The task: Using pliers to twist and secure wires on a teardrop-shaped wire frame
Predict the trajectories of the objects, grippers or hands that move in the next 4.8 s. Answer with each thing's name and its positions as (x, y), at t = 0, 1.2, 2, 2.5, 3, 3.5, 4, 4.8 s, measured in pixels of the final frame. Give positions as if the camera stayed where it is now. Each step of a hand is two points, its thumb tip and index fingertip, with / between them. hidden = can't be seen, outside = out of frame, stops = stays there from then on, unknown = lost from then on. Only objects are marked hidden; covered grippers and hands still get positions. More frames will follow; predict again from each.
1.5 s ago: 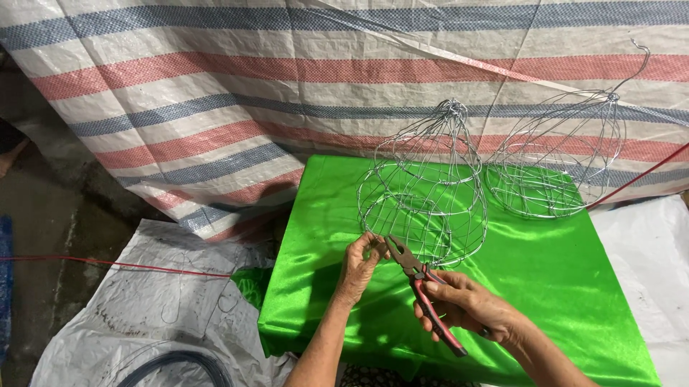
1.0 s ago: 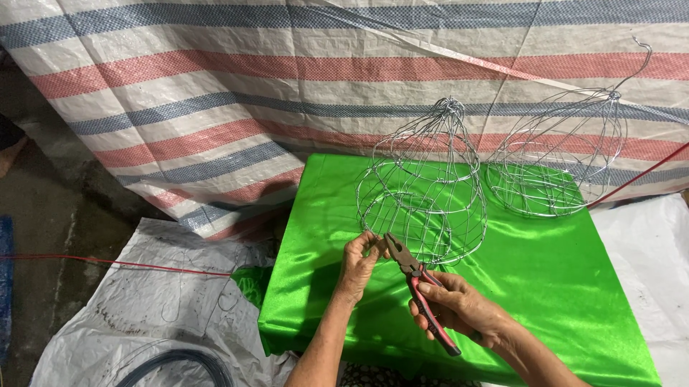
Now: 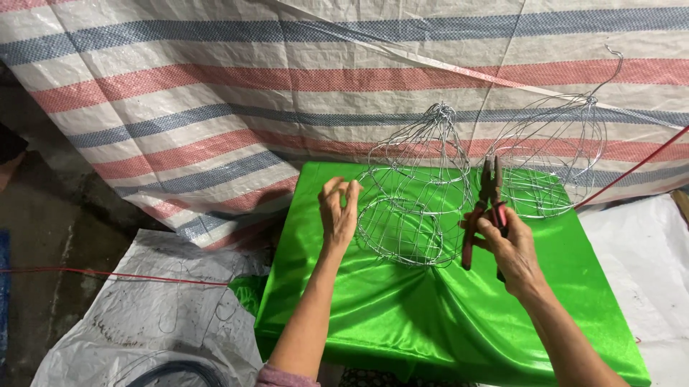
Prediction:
red-handled pliers: (488, 204) (477, 180) (464, 278) (446, 285) (444, 272) stops
left hand: (356, 181)/(361, 189) (384, 218)/(390, 227) (415, 258)/(382, 223) (411, 256)/(385, 226) (410, 256)/(385, 224) stops
right hand: (478, 218)/(482, 212) (469, 197)/(475, 187) (474, 308)/(461, 297) (464, 305)/(450, 300) (463, 291)/(448, 285) (465, 291)/(451, 288) (460, 288)/(454, 290) (457, 293)/(447, 291)

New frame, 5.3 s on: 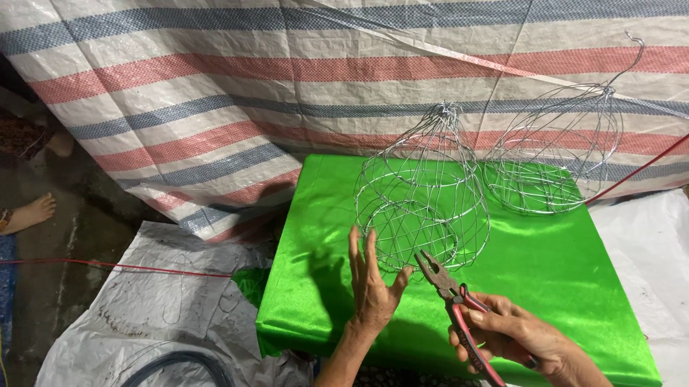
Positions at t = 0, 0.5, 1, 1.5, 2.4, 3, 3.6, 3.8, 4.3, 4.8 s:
red-handled pliers: (453, 297) (446, 295) (440, 289) (436, 288) (477, 308) (430, 293) (420, 275) (421, 274) (421, 273) (420, 288)
left hand: (410, 270)/(370, 230) (403, 267)/(374, 233) (401, 265)/(372, 231) (400, 263)/(375, 233) (406, 262)/(373, 233) (393, 256)/(394, 250) (398, 251)/(401, 255) (403, 251)/(399, 253) (401, 248)/(397, 251) (374, 246)/(378, 241)
right hand: (473, 318)/(455, 309) (462, 316)/(450, 313) (453, 304)/(445, 303) (445, 305)/(441, 304) (490, 327)/(474, 323) (440, 311)/(426, 312) (426, 291)/(417, 291) (426, 292)/(418, 292) (429, 294)/(418, 290) (427, 304)/(416, 306)

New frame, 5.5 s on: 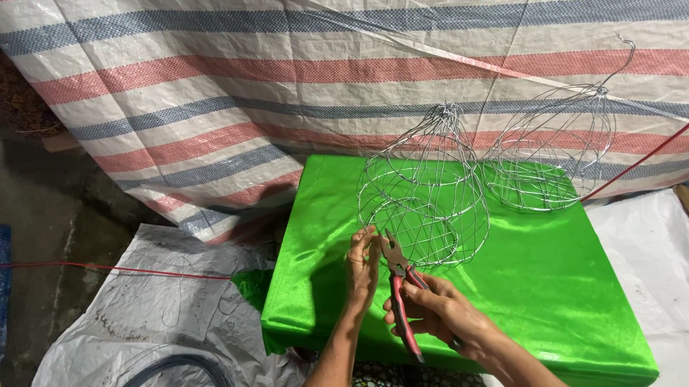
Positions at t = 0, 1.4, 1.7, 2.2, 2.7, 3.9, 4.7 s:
red-handled pliers: (401, 273) (403, 289) (468, 294) (533, 287) (540, 290) (513, 284) (436, 275)
left hand: (383, 241)/(386, 240) (378, 244)/(384, 240) (390, 243)/(379, 231) (429, 194)/(406, 189) (444, 180)/(405, 152) (395, 177)/(393, 145) (390, 245)/(391, 237)
right hand: (406, 287)/(397, 291) (409, 309)/(399, 309) (474, 325)/(459, 313) (533, 312)/(522, 297) (541, 313)/(530, 303) (523, 319)/(504, 294) (452, 298)/(430, 293)

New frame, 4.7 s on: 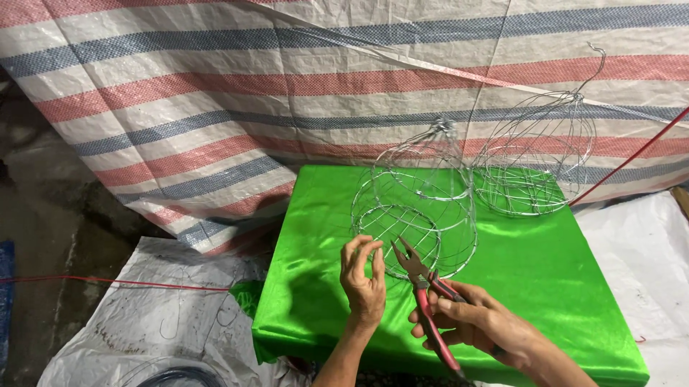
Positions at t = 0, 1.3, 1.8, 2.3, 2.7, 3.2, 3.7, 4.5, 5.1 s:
red-handled pliers: (424, 282) (419, 273) (438, 290) (438, 295) (432, 288) (429, 287) (487, 265) (492, 203) (480, 239)
left hand: (381, 252)/(381, 244) (393, 248)/(390, 249) (383, 258)/(378, 255) (396, 271)/(395, 252) (400, 267)/(406, 263) (393, 266)/(399, 264) (400, 257)/(384, 244) (373, 217)/(351, 196) (373, 205)/(369, 183)
right hand: (439, 304)/(420, 299) (429, 294)/(422, 287) (457, 319)/(436, 306) (460, 321)/(437, 310) (450, 309)/(432, 303) (442, 303)/(431, 303) (494, 292)/(479, 279) (480, 218)/(480, 210) (473, 263)/(469, 249)

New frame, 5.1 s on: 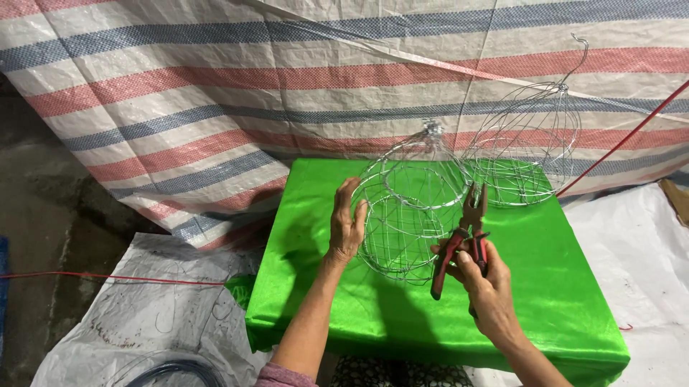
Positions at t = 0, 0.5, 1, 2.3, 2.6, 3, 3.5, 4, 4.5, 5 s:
red-handled pliers: (468, 233) (483, 232) (482, 250) (441, 261) (440, 262) (440, 267) (422, 282) (418, 274) stops
left hand: (365, 202)/(360, 180) (399, 240)/(373, 205) (389, 230)/(368, 214) (404, 230)/(398, 249) (405, 229)/(398, 250) (398, 234)/(403, 243) (385, 244)/(393, 240) (384, 247)/(392, 249) (384, 247)/(389, 253) (372, 252)/(373, 246)
right hand: (461, 257)/(458, 243) (476, 259)/(474, 244) (486, 285)/(470, 261) (452, 288)/(439, 278) (447, 289)/(439, 280) (455, 297)/(437, 284) (438, 308)/(421, 299) (433, 298)/(418, 289) (426, 304)/(419, 292) (430, 304)/(414, 291)

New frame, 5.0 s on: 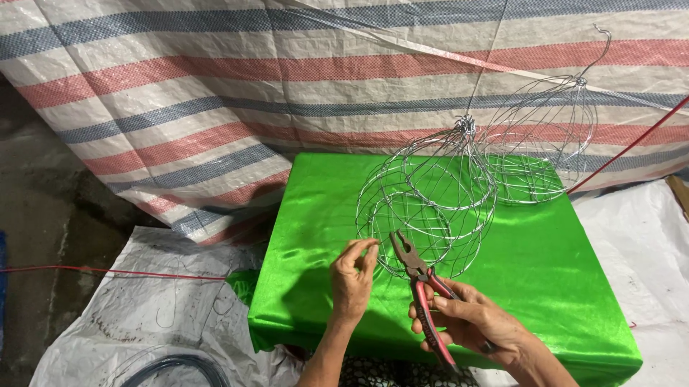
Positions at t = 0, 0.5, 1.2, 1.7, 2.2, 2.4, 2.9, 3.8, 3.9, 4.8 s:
red-handled pliers: (420, 275) (415, 276) (409, 281) (412, 278) (416, 286) (445, 298) (465, 292) (462, 284) stops
left hand: (376, 250)/(377, 243) (382, 249)/(391, 249) (381, 254)/(389, 249) (380, 254)/(386, 256) (373, 247)/(375, 237) (380, 260)/(382, 252) (417, 264)/(420, 264) (421, 249)/(422, 261) (421, 249)/(422, 261) (422, 251)/(416, 266)
right hand: (437, 304)/(419, 289) (427, 302)/(417, 292) (421, 310)/(409, 294) (422, 306)/(415, 296) (429, 309)/(413, 300) (460, 323)/(443, 312) (485, 322)/(467, 310) (487, 312)/(469, 302) stops

